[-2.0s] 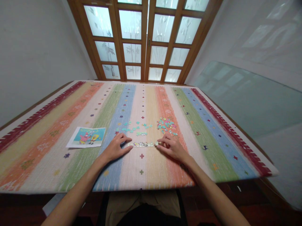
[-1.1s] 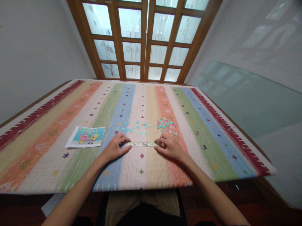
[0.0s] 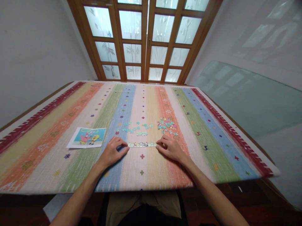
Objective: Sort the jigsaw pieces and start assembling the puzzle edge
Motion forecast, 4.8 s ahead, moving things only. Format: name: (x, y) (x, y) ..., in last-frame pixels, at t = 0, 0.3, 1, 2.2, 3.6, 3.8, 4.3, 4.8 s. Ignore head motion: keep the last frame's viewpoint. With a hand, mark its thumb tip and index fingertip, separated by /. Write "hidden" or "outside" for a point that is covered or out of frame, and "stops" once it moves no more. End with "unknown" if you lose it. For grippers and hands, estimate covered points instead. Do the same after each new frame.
left hand: (128, 147)/(127, 148) (127, 147)/(128, 149) (127, 147)/(127, 149) (126, 145)/(128, 144) (138, 140)/(139, 140) (139, 140)/(139, 140) (133, 131)/(134, 129) (134, 130)/(133, 131)
right hand: (158, 146)/(158, 147) (158, 146)/(158, 147) (157, 146)/(158, 147) (157, 146)/(156, 146) (149, 138)/(148, 141) (149, 137)/(147, 139) (149, 136)/(146, 137) (149, 137)/(146, 136)

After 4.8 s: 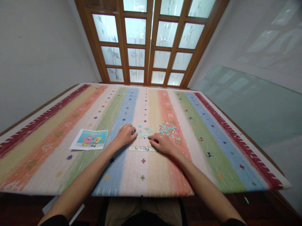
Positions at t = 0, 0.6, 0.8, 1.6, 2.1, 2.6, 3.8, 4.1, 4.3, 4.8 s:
teal puzzle piece: (135, 132) (137, 133) (137, 133) (141, 133) (150, 135) (153, 136) stops
left hand: (136, 134)/(135, 135) (136, 133)/(136, 134) (136, 133)/(135, 134) (142, 136)/(138, 134) (151, 138)/(147, 130) (141, 136)/(142, 133) (139, 137)/(140, 136) (139, 138)/(140, 136) (133, 133)/(135, 129) (125, 134)/(125, 128)
right hand: (151, 140)/(148, 140) (151, 141)/(148, 140) (151, 141)/(147, 140) (149, 138)/(146, 137) (151, 136)/(149, 138) (155, 135)/(155, 139) (155, 138)/(154, 138) (156, 137)/(156, 138) (157, 135)/(155, 134) (152, 131)/(149, 130)

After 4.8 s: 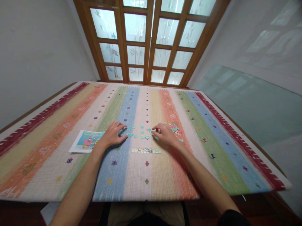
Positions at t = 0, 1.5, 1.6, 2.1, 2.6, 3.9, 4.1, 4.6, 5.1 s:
teal puzzle piece: hidden (135, 127) (136, 126) (139, 128) (145, 134) (153, 138) stops
left hand: (127, 135)/(127, 129) (134, 129)/(134, 127) (134, 128)/(135, 128) (137, 129)/(139, 127) (145, 136)/(143, 131) (141, 139)/(143, 133) (141, 140)/(144, 133) (142, 139)/(146, 136) (144, 140)/(148, 140)
right hand: (154, 132)/(152, 131) (160, 134)/(159, 136) (160, 134)/(159, 136) (160, 135)/(158, 136) (152, 141)/(150, 137) (156, 140)/(154, 139) (155, 139)/(154, 138) stops

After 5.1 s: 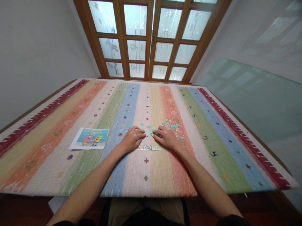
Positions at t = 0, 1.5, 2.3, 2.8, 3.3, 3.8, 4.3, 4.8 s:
left hand: (143, 138)/(148, 138) (143, 138)/(148, 137) (144, 138)/(148, 137) (143, 138)/(148, 137) (143, 138)/(148, 137) (143, 138)/(148, 137) (143, 137)/(148, 136) (131, 135)/(134, 124)

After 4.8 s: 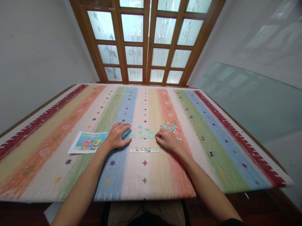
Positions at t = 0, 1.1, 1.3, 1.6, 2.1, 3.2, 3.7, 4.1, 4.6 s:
teal puzzle piece: hidden (120, 133) (121, 133) (122, 134) (126, 139) hidden hidden hidden hidden
left hand: (130, 138)/(132, 127) (120, 136)/(119, 134) (121, 135)/(120, 134) (122, 136)/(121, 135) (126, 142)/(125, 140) (134, 138)/(134, 137) (135, 129)/(135, 129) (133, 128)/(134, 129) (130, 141)/(131, 139)
right hand: (157, 137)/(156, 139) (157, 137)/(156, 139) (157, 137)/(156, 139) (157, 137)/(156, 139) (157, 137)/(155, 139) (157, 137)/(156, 138) (157, 137)/(156, 138) (157, 134)/(156, 135) (155, 131)/(151, 131)

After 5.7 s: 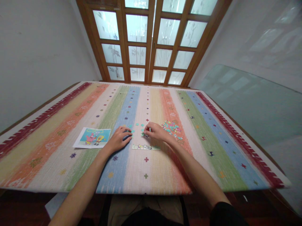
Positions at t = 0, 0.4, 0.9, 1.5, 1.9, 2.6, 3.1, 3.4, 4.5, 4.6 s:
teal puzzle piece: (143, 132) (137, 134) stops
right hand: (144, 132)/(145, 133) (137, 135)/(137, 135) (137, 138)/(137, 137) (137, 137)/(137, 136) (142, 136)/(141, 133) (149, 137)/(148, 136) (148, 137)/(147, 136) (148, 136)/(147, 136) (142, 138)/(140, 136) (145, 137)/(141, 134)

